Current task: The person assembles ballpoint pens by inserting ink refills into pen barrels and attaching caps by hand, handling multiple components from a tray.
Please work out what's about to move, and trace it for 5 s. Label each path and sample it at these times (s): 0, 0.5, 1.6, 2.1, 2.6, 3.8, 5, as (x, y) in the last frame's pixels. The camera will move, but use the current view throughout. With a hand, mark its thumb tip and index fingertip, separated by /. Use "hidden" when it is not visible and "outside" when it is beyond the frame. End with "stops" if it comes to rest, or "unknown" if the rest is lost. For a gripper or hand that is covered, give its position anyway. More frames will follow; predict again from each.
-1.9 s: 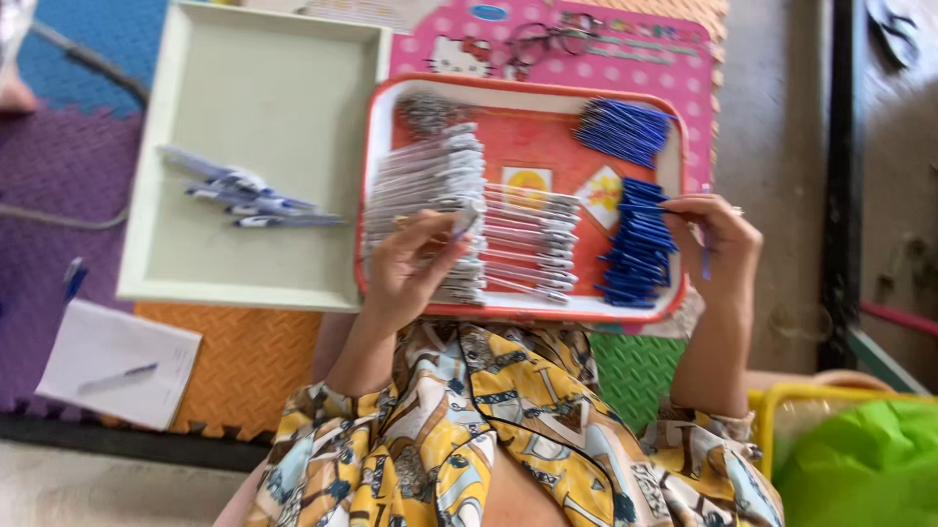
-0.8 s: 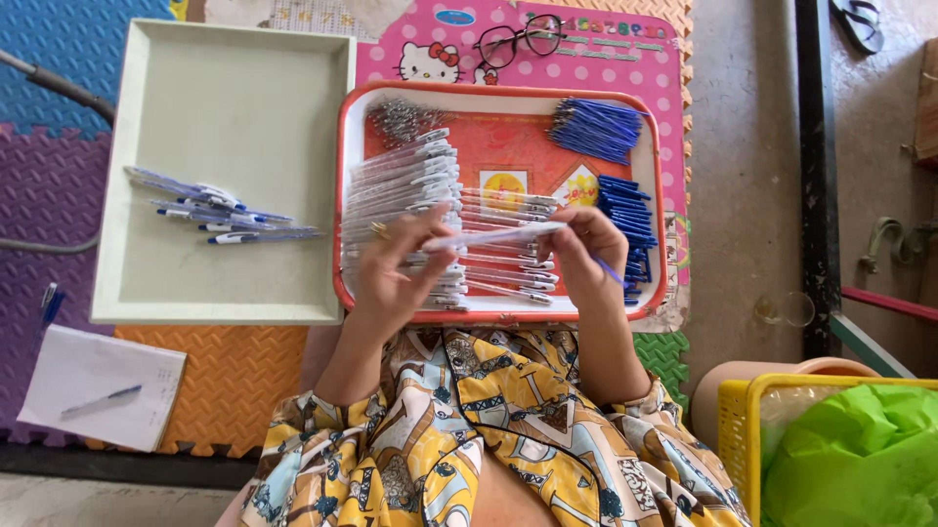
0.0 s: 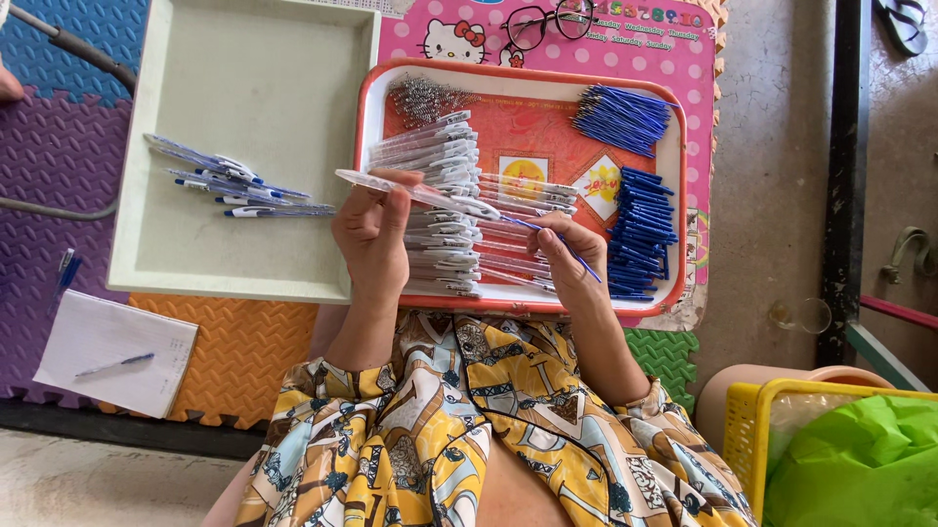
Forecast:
blue ink refill: (577, 259) (571, 255) (652, 194) (663, 135) (563, 283) (610, 283) (536, 120)
clear pen barrel with white clip: (418, 195) (422, 184) (380, 167) (363, 126) (389, 179) (492, 240) hidden
blue ink refill: (522, 222) (522, 223) (605, 146) (611, 152) (616, 158) stops
left hand: (396, 192)/(413, 184) (400, 177)/(414, 173) (362, 160)/(378, 156) (341, 136)/(330, 137) (379, 189)/(362, 188) (492, 252)/(491, 249) (478, 217)/(488, 213)
right hand: (540, 234)/(528, 223) (533, 232)/(522, 221) (623, 162)/(609, 151) (643, 114)/(643, 98) (535, 267)/(538, 266) (576, 280)/(575, 276) (499, 96)/(495, 89)

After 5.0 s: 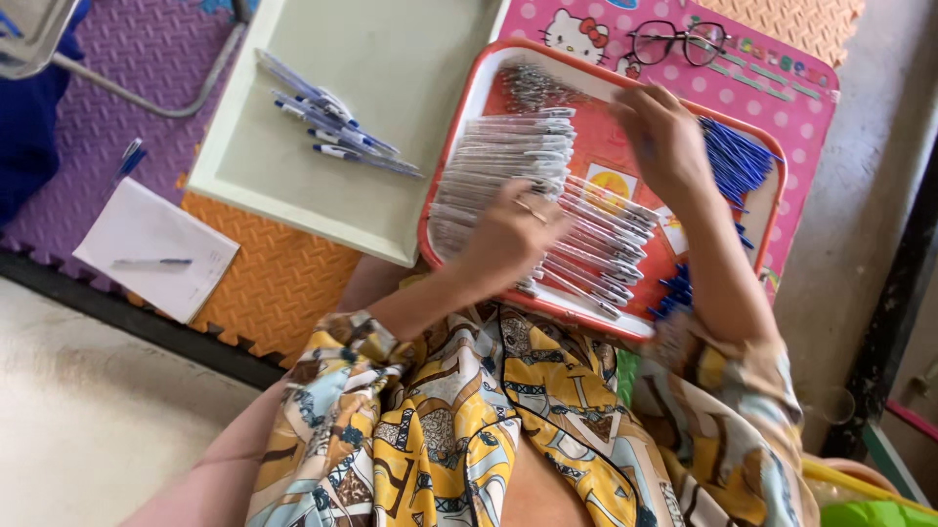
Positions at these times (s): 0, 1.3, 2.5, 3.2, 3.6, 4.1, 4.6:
blue ink refill: (645, 139) (676, 312) (632, 328) (707, 310) (678, 252) (813, 286) (759, 313)
clear pen barrel with white clip: hidden (489, 186) (566, 256) (564, 255) (585, 285) (584, 271) (586, 264)
blue pen plunger: hidden (486, 132) (579, 233) (585, 221) (627, 254) (746, 228) (721, 272)
left hand: (557, 219)/(569, 218) (503, 202)/(470, 156) (565, 273)/(573, 229) (564, 272)/(571, 233) (583, 296)/(603, 261) (572, 291)/(597, 258) (572, 279)/(594, 248)
right hand: (617, 107)/(612, 98) (635, 305)/(644, 305) (569, 267)/(585, 285) (718, 294)/(669, 253) (651, 236)/(624, 252) (820, 238)/(771, 224) (732, 280)/(738, 274)

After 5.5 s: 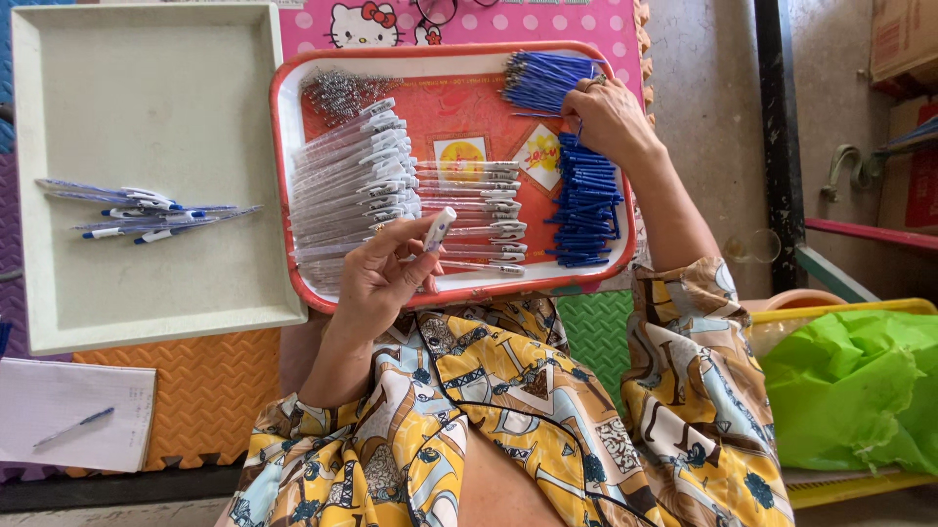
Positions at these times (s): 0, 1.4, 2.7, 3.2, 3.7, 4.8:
blue ink refill: (583, 117) (484, 248) (500, 260) (573, 250) (598, 94) (528, 224)
clear pen barrel with white clip: (435, 239) (374, 205) (380, 259) (355, 65) (321, 193) hidden
blue ink refill: hidden (437, 239) (451, 249) (542, 218) (558, 72) hidden
left hand: (437, 263)/(437, 220) (396, 207)/(399, 195) (408, 256)/(412, 250) (347, 90)/(340, 81) (315, 173)/(322, 161) (238, 222)/(212, 200)
right hand: (571, 115)/(565, 113) (442, 246)/(441, 234) (465, 249)/(458, 245) (545, 222)/(548, 215) (584, 74)/(578, 71) (504, 203)/(496, 192)

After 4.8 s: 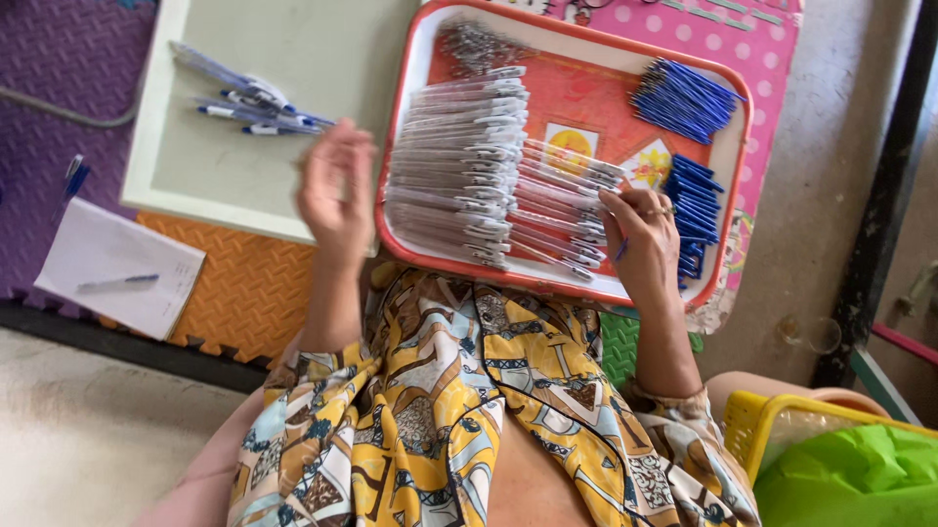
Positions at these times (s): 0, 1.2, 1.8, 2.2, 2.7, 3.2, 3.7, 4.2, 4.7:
blue ink refill: (624, 242) (698, 269) (671, 240) (646, 293) (609, 318) (635, 316) (597, 334) (594, 332) (648, 325)
clear pen barrel with white clip: hidden (304, 100) (467, 195) (509, 231) (521, 260) (538, 280) (542, 255) (533, 255) (559, 301)
blue pen plunger: hidden (377, 180) (438, 116) (528, 178) (537, 217) (557, 255) (561, 225) (549, 228) (589, 283)
left hand: (361, 150)/(346, 122) (330, 132)/(310, 105) (459, 192)/(500, 159) (497, 230)/(546, 188) (488, 267)/(544, 215) (539, 297)/(555, 230) (531, 291)/(558, 220) (512, 270)/(550, 227) (545, 322)/(581, 265)
right hand: (606, 213)/(603, 200) (671, 258)/(674, 253) (650, 250)/(669, 236) (569, 277)/(597, 280) (528, 289)/(563, 300) (550, 297)/(593, 312) (533, 281)/(555, 318) (530, 279)/(550, 304) (564, 323)/(603, 325)

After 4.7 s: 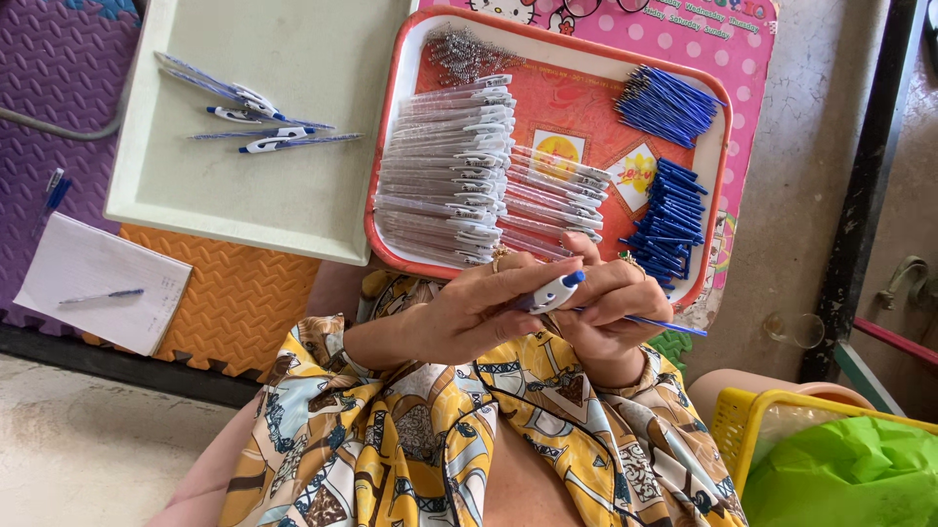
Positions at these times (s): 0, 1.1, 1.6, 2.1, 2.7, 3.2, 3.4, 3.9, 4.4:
blue ink refill: (633, 319) (606, 207) (735, 205) (751, 251) (718, 260) (610, 252) (593, 256) (600, 259) (630, 263)
clear pen barrel with white clip: (545, 297) (537, 250) (540, 252) (526, 231) (548, 237) (536, 193) (542, 177) (535, 161) (496, 144)
blue pen plunger: (575, 278) (575, 216) (639, 193) (690, 218) hidden hidden hidden hidden hidden
left hand: (532, 318)/(566, 261) (520, 264)/(548, 237) (520, 256)/(551, 250) (518, 232)/(540, 218) (532, 249)/(564, 223) (552, 222)/(567, 178) (560, 187)/(567, 176) (555, 164)/(560, 157) (531, 168)/(540, 147)
right hand: (552, 320)/(590, 321) (555, 237)/(564, 216) (723, 159)/(671, 161) (710, 226)/(714, 220) (691, 223)/(693, 206) (578, 225)/(576, 216) (558, 236)/(557, 224) (565, 237)/(563, 227) (586, 238)/(589, 230)

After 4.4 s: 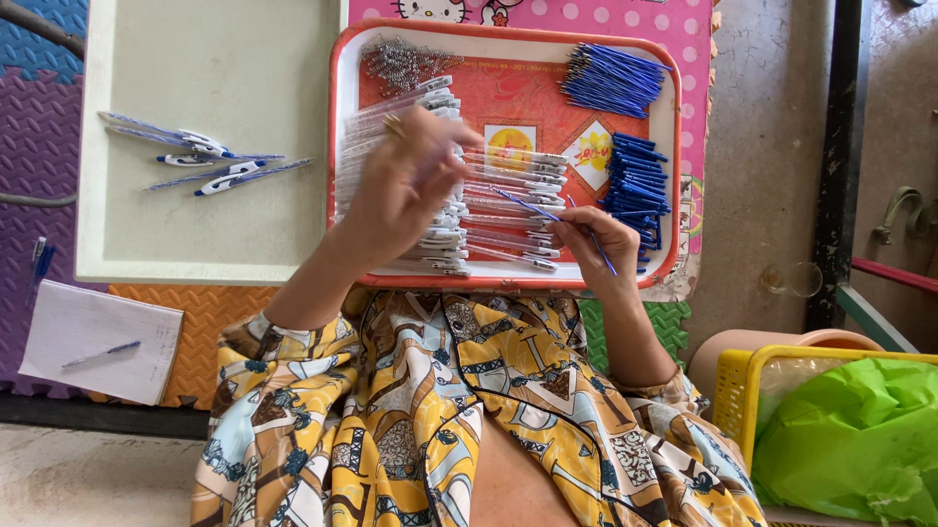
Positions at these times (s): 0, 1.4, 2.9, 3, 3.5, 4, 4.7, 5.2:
blue ink refill: (598, 246) (670, 90) (617, 171) (643, 185) (590, 231) (476, 257) (580, 228) (546, 307)
clear pen barrel with white clip: (425, 154) (387, 92) hidden hidden hidden hidden hidden hidden
blue ink refill: (531, 206) (627, 68) hidden hidden hidden hidden hidden hidden
blue and white ballpoint pen: (251, 176) (251, 176) (258, 172) (253, 174) (268, 216) (415, 229) (422, 215) (457, 241)
left hand: (461, 172)/(472, 149) (389, 84)/(391, 66) (246, 191)/(246, 170) (238, 197)/(236, 174) (231, 197)/(204, 178) (423, 258)/(421, 222) (436, 242)/(431, 193) (465, 263)/(470, 214)
right hand: (552, 227)/(553, 219) (647, 72)/(649, 62) (580, 139)/(555, 142) (621, 154)/(581, 162) (569, 242)/(560, 246) (469, 277)/(454, 295) (548, 242)/(565, 229) (465, 277)/(490, 285)

